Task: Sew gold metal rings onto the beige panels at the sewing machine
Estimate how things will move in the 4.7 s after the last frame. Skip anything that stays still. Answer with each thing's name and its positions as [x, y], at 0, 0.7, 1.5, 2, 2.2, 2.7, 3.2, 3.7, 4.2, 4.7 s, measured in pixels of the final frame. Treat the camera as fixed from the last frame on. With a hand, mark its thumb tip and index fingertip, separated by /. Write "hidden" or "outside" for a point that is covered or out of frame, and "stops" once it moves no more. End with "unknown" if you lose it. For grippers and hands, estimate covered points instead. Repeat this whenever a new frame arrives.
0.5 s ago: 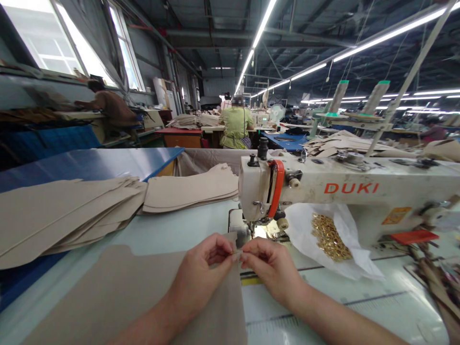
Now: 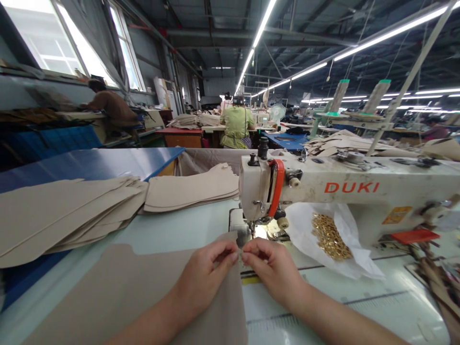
beige fabric panel: [138, 293] [138, 293] [134, 309] [133, 314] [136, 315] [135, 308] [140, 301] [142, 300] [141, 301] [140, 304]
gold metal ring: [239, 254] [240, 253] [226, 257] hidden hidden hidden hidden hidden hidden hidden
left hand: [238, 255]/[241, 262] [236, 257]/[241, 258] [217, 262]/[227, 254] [232, 257]/[234, 268] [229, 257]/[234, 267] [230, 258]/[235, 266] [232, 256]/[236, 266] [235, 254]/[238, 262] stops
right hand: [244, 256]/[242, 262] [248, 260]/[247, 268] [237, 258]/[237, 263] [237, 257]/[239, 261] [242, 255]/[242, 265] [252, 298]/[243, 290] [237, 297]/[241, 296] [239, 293]/[240, 295] stops

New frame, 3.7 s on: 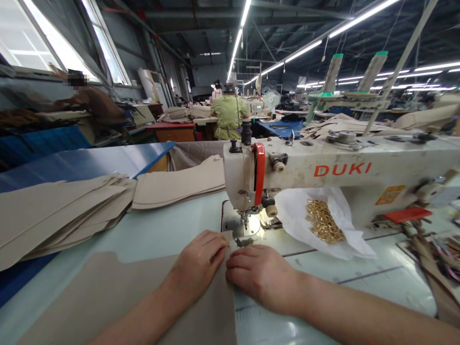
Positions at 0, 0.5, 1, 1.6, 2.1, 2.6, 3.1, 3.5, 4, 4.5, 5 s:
beige fabric panel: [133, 297] [132, 298] [130, 302] [134, 300] [130, 302] [121, 313] [147, 291] [167, 264] [172, 256] [174, 254] [169, 274]
left hand: [225, 246]/[229, 253] [227, 245]/[229, 253] [226, 246]/[229, 254] [228, 246]/[230, 253] [227, 245]/[229, 254] [222, 251]/[230, 253] [236, 242]/[242, 244] [244, 229]/[249, 231] [244, 224]/[248, 228] [242, 223]/[248, 226] [239, 230]/[247, 226]
right hand: [230, 284]/[232, 285] [230, 283]/[232, 284] [231, 283]/[231, 283] [231, 283]/[233, 284] [230, 272]/[230, 271] [228, 269]/[232, 270] [241, 259]/[244, 258] [248, 247]/[249, 245] [250, 238]/[250, 240] [251, 240]/[249, 239] [249, 254]/[249, 251]

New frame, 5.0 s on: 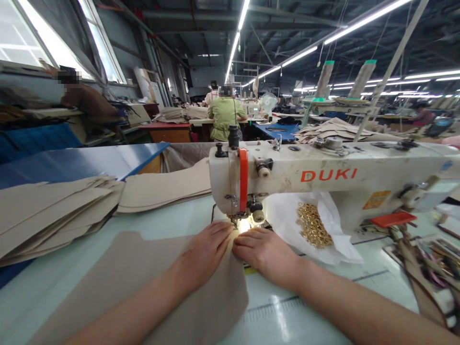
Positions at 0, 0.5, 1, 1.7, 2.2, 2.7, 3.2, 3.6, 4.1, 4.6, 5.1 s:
beige fabric panel: [149, 283] [151, 279] [153, 272] [144, 273] outside outside [165, 182] [165, 182] [155, 188] stops
beige fabric panel: [32, 215] [32, 215] [32, 215] [32, 215] [32, 215] [32, 215] [32, 215] [32, 215] outside outside [56, 332]
left hand: [227, 236]/[236, 231] [228, 241]/[236, 236] [229, 237]/[236, 231] [226, 238]/[234, 232] [197, 311]/[205, 264] outside [188, 191]/[184, 186] [197, 194]/[185, 184] [4, 224]/outside outside [166, 323]/[176, 322]
right hand: [237, 259]/[237, 257] [238, 259]/[238, 256] [237, 255]/[237, 251] [234, 258]/[234, 257] [219, 289]/[214, 289] [223, 283]/[205, 277] [222, 272]/[211, 275] [218, 276]/[208, 278] [223, 281]/[211, 284] [227, 278]/[217, 282] [226, 281]/[211, 272]

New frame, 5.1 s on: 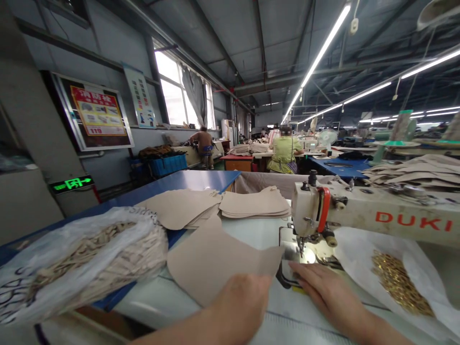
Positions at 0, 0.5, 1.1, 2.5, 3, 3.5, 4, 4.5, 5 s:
beige fabric panel: [219, 261] [236, 273] [235, 278] [262, 239] stops
white bag of gold rings: [399, 283] [399, 283] [399, 283] [399, 283] [399, 283] [399, 283] [385, 270] [393, 272] [391, 269]
small beige fabric tab: hidden hidden hidden hidden [283, 254] [304, 262] hidden hidden hidden
left hand: [264, 287]/[266, 294] [258, 289]/[258, 264] [193, 235]/[198, 222] unknown
right hand: [302, 282]/[289, 271] [296, 291]/[284, 276] [295, 293]/[283, 282] [298, 286]/[287, 285] [295, 271]/[286, 262] [306, 259]/[304, 265] [381, 250]/[368, 245] [443, 313]/[443, 280] [448, 274]/[428, 264]

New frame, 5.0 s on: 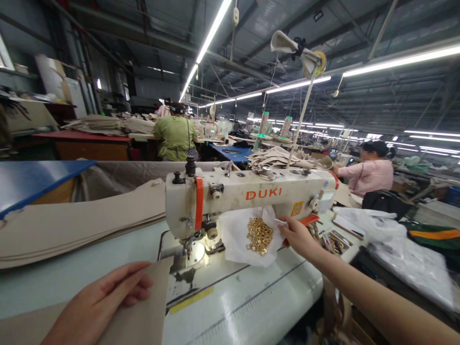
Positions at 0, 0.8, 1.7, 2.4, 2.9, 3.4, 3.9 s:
right hand: [281, 226]/[274, 223] [277, 231]/[276, 221] [277, 227]/[262, 217] [245, 262]/[239, 250] [252, 267]/[244, 271] [251, 266]/[251, 255] [253, 255]/[249, 252]

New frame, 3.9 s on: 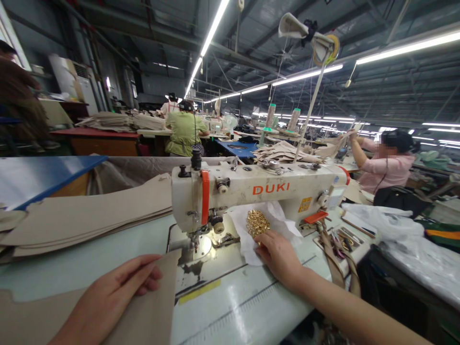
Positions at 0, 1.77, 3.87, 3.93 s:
right hand: [259, 250]/[255, 247] [249, 236]/[244, 241] [249, 221]/[251, 214] [251, 219]/[252, 218]

